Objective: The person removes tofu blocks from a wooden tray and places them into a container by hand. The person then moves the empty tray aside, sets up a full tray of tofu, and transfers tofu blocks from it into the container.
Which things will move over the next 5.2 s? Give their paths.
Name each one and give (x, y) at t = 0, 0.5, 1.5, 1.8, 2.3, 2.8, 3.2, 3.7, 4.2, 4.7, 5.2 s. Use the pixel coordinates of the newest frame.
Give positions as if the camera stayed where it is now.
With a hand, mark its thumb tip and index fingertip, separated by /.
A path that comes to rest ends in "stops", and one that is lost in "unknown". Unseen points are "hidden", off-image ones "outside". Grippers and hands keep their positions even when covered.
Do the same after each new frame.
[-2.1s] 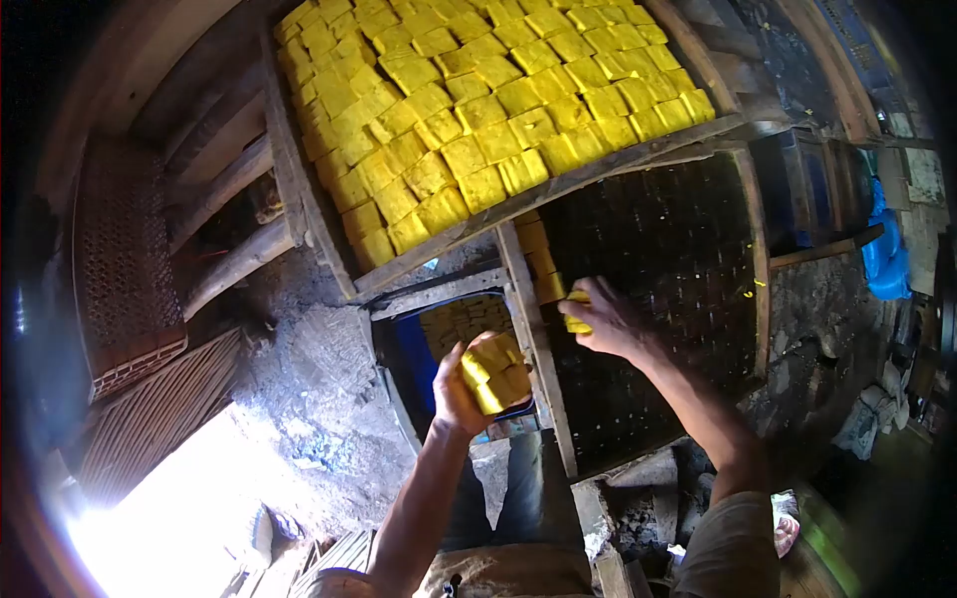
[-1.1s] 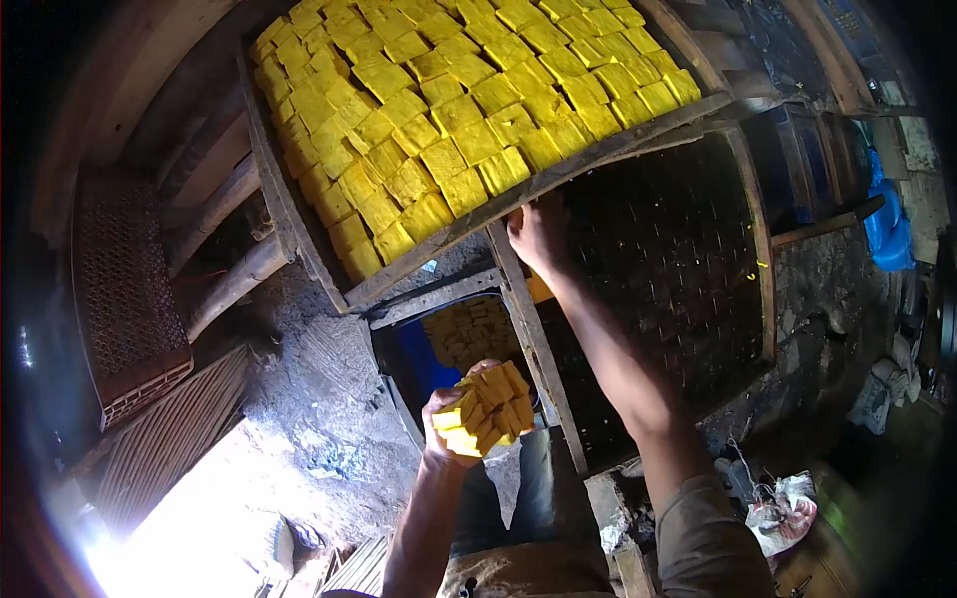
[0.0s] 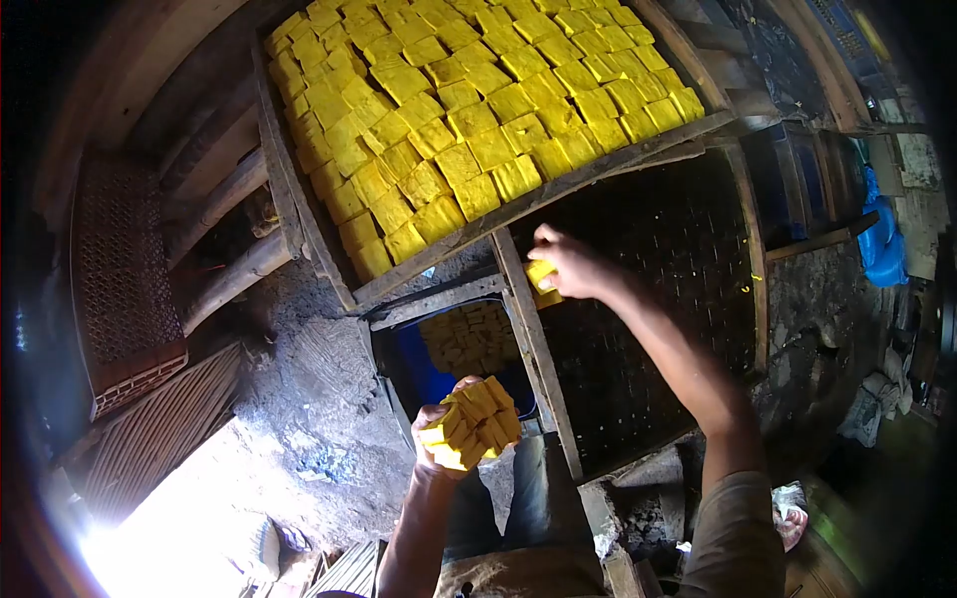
large stack of yellow tofu blocks: (471, 425) (460, 434) (409, 483) (409, 471) (412, 464) (417, 452) (419, 440) (432, 439) (422, 452) (418, 443) (438, 405)
small stack of yellow tofu blocks: (543, 280) (549, 292) (384, 385) hidden hidden hidden hidden hidden hidden hidden hidden
left hand: (436, 410)/(477, 384) (426, 420)/(466, 397) (388, 473)/(422, 453) (392, 468)/(429, 449) (397, 461)/(432, 446) (398, 445)/(435, 429) (418, 414)/(438, 412) (418, 420)/(442, 416) (407, 442)/(434, 434) (399, 427)/(427, 422) (415, 383)/(444, 378)
right hand: (544, 287)/(533, 260) (557, 300)/(535, 269) (452, 380)/(445, 360) (448, 341)/(446, 324) (442, 337)/(442, 322) (442, 328)/(444, 316) (429, 462)/(401, 441) (440, 335)/(443, 322) (443, 329)/(447, 321) (448, 328)/(450, 321) (430, 406)/(435, 373)

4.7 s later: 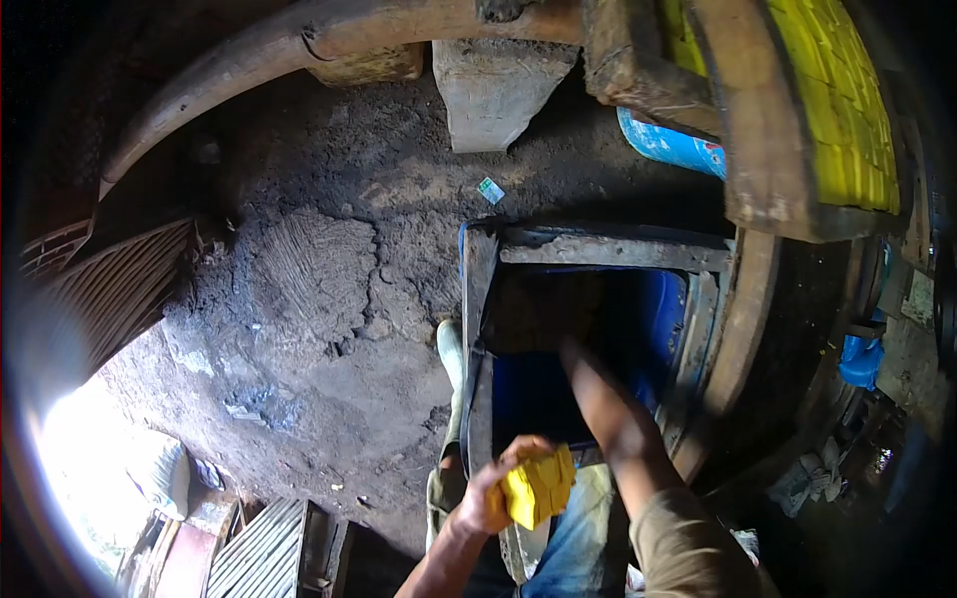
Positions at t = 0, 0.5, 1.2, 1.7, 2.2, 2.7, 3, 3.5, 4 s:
empty wooden tray with dark woven base: (800, 344) (800, 344) (800, 344) (800, 344) (800, 344) (800, 344) (800, 344) (754, 324) (791, 394)
large stack of yellow tofu blocks: (538, 484) (571, 419) (546, 443) (561, 401) hidden hidden hidden hidden hidden
left hand: (507, 456)/(548, 445) (543, 377)/(576, 373) (531, 403)/(547, 385) (538, 375)/(543, 354) (556, 446)/(565, 417) (520, 480)/(532, 450) (491, 500)/(507, 465) (705, 425)/(676, 397) (735, 477)/(725, 485)
right hand: (531, 283)/(534, 274) (559, 420)/(574, 364) (557, 265)/(576, 248) (567, 412)/(568, 360) (540, 321)/(537, 302) (536, 327)/(535, 306) (550, 382)/(551, 352) (724, 460)/(721, 453) (762, 535)/(772, 520)

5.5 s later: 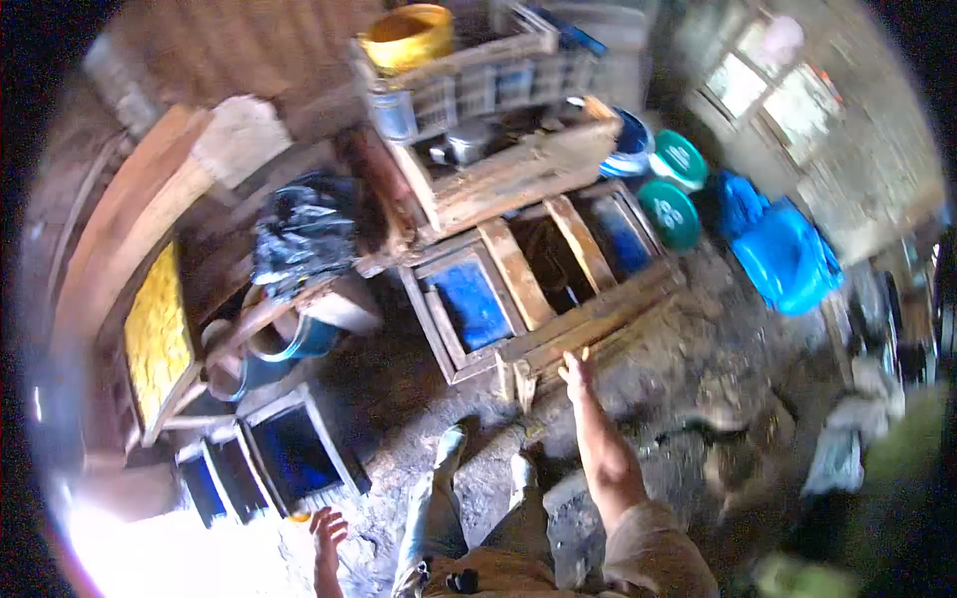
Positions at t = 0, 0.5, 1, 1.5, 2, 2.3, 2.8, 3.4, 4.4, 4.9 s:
wooden tray full of yellow tofu: (157, 332) (157, 332) (157, 332) (157, 332) (157, 344) (171, 361) (230, 450) (278, 461) stops
left hand: (321, 515)/(329, 509) outside/(351, 595) (260, 596)/(260, 590) (159, 461)/(160, 458) (146, 424)/(148, 425) (169, 457)/(171, 451) (181, 461)/(192, 467) (204, 459)/(217, 467) (200, 473)/(196, 465) (256, 524)/(258, 517)
right hand: (564, 353)/(585, 347) (408, 477)/(408, 468) (232, 445)/(230, 433) (200, 346)/(212, 333) (202, 334)/(210, 324) (230, 334)/(232, 327) (275, 435)/(299, 426) (345, 449)/(368, 439) (339, 528)/(340, 520) (336, 519)/(339, 515)

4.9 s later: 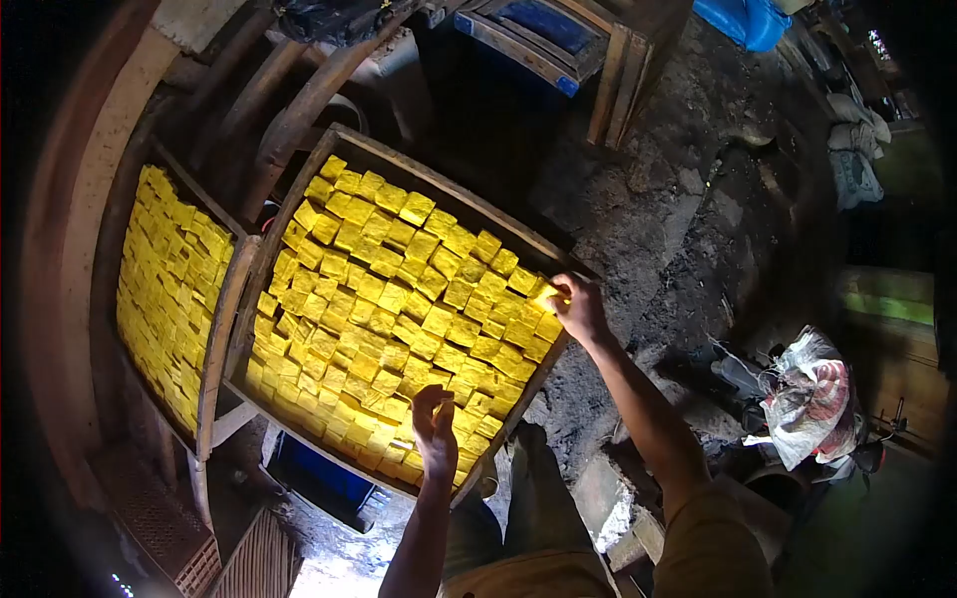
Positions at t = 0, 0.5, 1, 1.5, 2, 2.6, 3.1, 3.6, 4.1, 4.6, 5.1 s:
small stack of yellow tofu blocks: (550, 296) (549, 293) (518, 292) (494, 272) (454, 325) (459, 349) (416, 468) (324, 524) hidden hidden hidden
left hand: (448, 407)/(442, 393) (486, 362)/(482, 350) (485, 346)/(485, 335) (467, 340)/(470, 327) (431, 308)/(441, 287) (441, 340)/(452, 315) (397, 468)/(411, 435) (310, 533)/(320, 512) (337, 511)/(329, 501) (347, 511)/(336, 501) (334, 517)/(328, 508)
right hand: (550, 298)/(554, 282) (542, 300)/(549, 275) (513, 305)/(520, 272) (490, 285)/(496, 251) (489, 257)/(475, 238) (475, 321)/(463, 306) (423, 485)/(391, 444) (346, 535)/(326, 515) (357, 448)/(342, 433) (353, 441)/(344, 432) (398, 487)/(388, 474)

